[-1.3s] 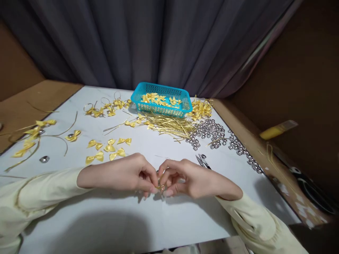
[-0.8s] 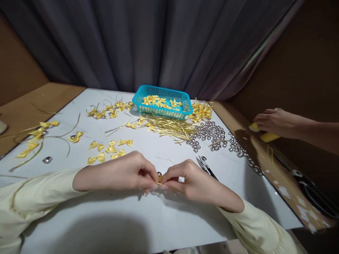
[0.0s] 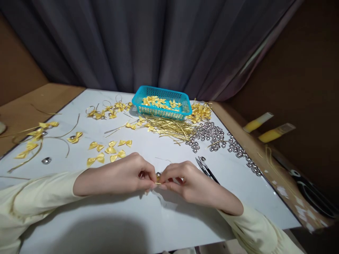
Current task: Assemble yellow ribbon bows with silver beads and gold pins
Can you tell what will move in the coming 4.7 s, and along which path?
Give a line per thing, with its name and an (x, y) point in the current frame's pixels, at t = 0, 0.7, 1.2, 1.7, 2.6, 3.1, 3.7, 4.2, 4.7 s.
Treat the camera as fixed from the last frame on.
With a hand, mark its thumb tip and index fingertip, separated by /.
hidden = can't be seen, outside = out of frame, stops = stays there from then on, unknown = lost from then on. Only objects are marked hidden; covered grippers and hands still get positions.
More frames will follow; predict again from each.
yellow ribbon bow with silver bead: (158, 179) (159, 179) (163, 145) (167, 159) (167, 166) (169, 173) (174, 174) (170, 171) (169, 174)
thin gold wire strand: (158, 183) (173, 171) (167, 179) (166, 167) (168, 159) (172, 150) (171, 151) (171, 153) (177, 168)
left hand: (151, 184)/(152, 192) (157, 181)/(153, 173) (161, 152)/(161, 157) (160, 165)/(164, 167) (172, 157)/(172, 164) (157, 164)/(164, 168) (148, 194)/(160, 182) (158, 185)/(156, 175) (167, 176)/(154, 181)
right hand: (163, 186)/(156, 190) (181, 178)/(177, 185) (176, 186)/(173, 188) (166, 169)/(163, 170) (183, 170)/(169, 174) (191, 184)/(171, 169) (194, 192)/(174, 176) (187, 175)/(171, 172) (187, 178)/(168, 184)

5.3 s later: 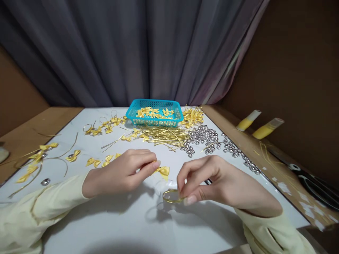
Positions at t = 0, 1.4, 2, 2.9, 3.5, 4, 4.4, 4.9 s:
yellow ribbon bow with silver bead: (162, 169) (163, 167) (170, 168) (163, 199) (161, 198) (161, 197) (162, 196) (154, 164)
thin gold wire strand: (172, 195) (166, 177) (166, 177) (150, 189) (151, 182) (150, 192) (156, 179) (161, 169)
left hand: (157, 163)/(144, 177) (160, 148)/(157, 169) (161, 170)/(167, 168) (149, 194)/(168, 189) (151, 193)/(161, 191) (158, 182)/(157, 194) (159, 181)/(160, 188) (156, 159)/(153, 168)
right hand: (182, 200)/(180, 206) (170, 176)/(170, 179) (176, 176)/(176, 172) (182, 185)/(166, 197) (176, 189)/(166, 201) (176, 191)/(162, 202) (177, 189)/(162, 194) (170, 171)/(169, 175)

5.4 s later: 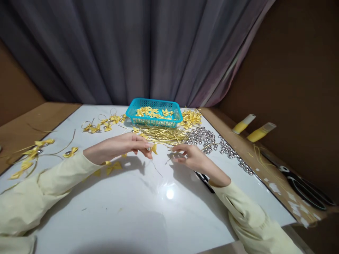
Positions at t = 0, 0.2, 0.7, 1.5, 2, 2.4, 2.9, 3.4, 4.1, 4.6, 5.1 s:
yellow ribbon bow with silver bead: (153, 148) (159, 157) (162, 163) (163, 158) (164, 161) (166, 163) (168, 170) (168, 175) (169, 179) (169, 170) (169, 170)
thin needle with thread: (158, 171) (163, 176) hidden hidden hidden hidden hidden hidden hidden hidden hidden
left hand: (155, 145)/(152, 156) (161, 156)/(157, 163) (160, 155)/(159, 159) (161, 156)/(158, 163) (158, 161)/(158, 167) (159, 164)/(161, 170) (161, 167)/(165, 173) (161, 168)/(162, 175) (163, 172)/(163, 180) (163, 164)/(164, 169) (164, 163)/(162, 169)
right hand: (174, 159)/(171, 154) (165, 157)/(165, 159) (167, 163)/(168, 172) (162, 169)/(171, 159) (164, 171)/(164, 168) (176, 168)/(177, 157) (166, 177)/(167, 184) (167, 171)/(173, 183) (167, 171)/(168, 182) (165, 181)/(174, 185) (164, 180)/(169, 181)

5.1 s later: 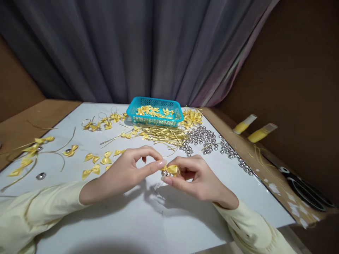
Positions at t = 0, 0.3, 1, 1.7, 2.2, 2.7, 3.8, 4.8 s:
yellow ribbon bow with silver bead: (169, 170) (170, 173) (169, 175) (165, 172) (164, 168) (164, 174) (163, 177) (160, 176)
left hand: (164, 163)/(162, 169) (167, 170)/(161, 177) (165, 173)/(162, 180) (168, 166)/(159, 174) (165, 156)/(162, 168) (168, 170)/(157, 181) (169, 172)/(156, 183) (166, 170)/(156, 181)
right hand: (164, 179)/(169, 181) (162, 184)/(175, 186) (161, 185)/(177, 186) (162, 182)/(178, 185) (161, 177)/(176, 182) (161, 186)/(173, 188) (165, 186)/(173, 191) (162, 182)/(157, 190)

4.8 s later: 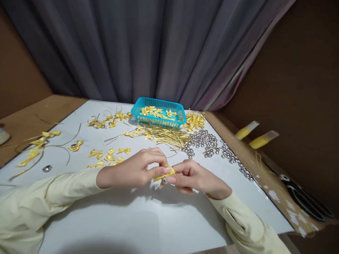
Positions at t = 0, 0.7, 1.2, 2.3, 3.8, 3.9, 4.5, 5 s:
yellow ribbon bow with silver bead: (165, 175) (162, 175) (169, 155) (168, 153) (165, 152) (165, 151) (151, 164) (151, 164)
thin needle with thread: hidden hidden hidden hidden hidden hidden (171, 190) (160, 185)
left hand: (171, 169)/(160, 180) (170, 172)/(161, 180) (169, 148)/(166, 154) (170, 155)/(169, 161) (165, 148)/(165, 161) (163, 146)/(164, 158) (149, 159)/(151, 170) (148, 160)/(150, 171)
right hand: (167, 180)/(160, 189) (166, 179)/(167, 185) (174, 157)/(182, 170) (172, 155)/(172, 166) (164, 165)/(163, 169) (166, 165)/(166, 168) (186, 196)/(169, 194) (175, 187)/(170, 189)

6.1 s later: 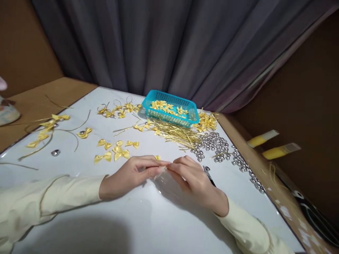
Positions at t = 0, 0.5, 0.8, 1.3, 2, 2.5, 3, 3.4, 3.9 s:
thin gold wire strand: (166, 166) (156, 165) (168, 172) (170, 170) (162, 193) (163, 201) (161, 203) (161, 204) (160, 206)
thin needle with thread: (165, 186) (158, 183) (154, 181) (162, 173) (159, 194) hidden hidden hidden hidden
left hand: (162, 168)/(169, 167) (157, 158)/(157, 161) (157, 165)/(157, 170) (159, 174)/(156, 181) (160, 193)/(156, 190) (161, 203)/(158, 207) (159, 204)/(155, 212) (158, 207)/(159, 213) (157, 210)/(157, 214)
right hand: (171, 170)/(168, 172) (168, 195)/(156, 183) (169, 175)/(166, 177) (172, 174)/(166, 177) (165, 200)/(164, 209) (167, 209)/(164, 218) (163, 207)/(156, 216) (164, 208)/(161, 221) (165, 209)/(162, 222)

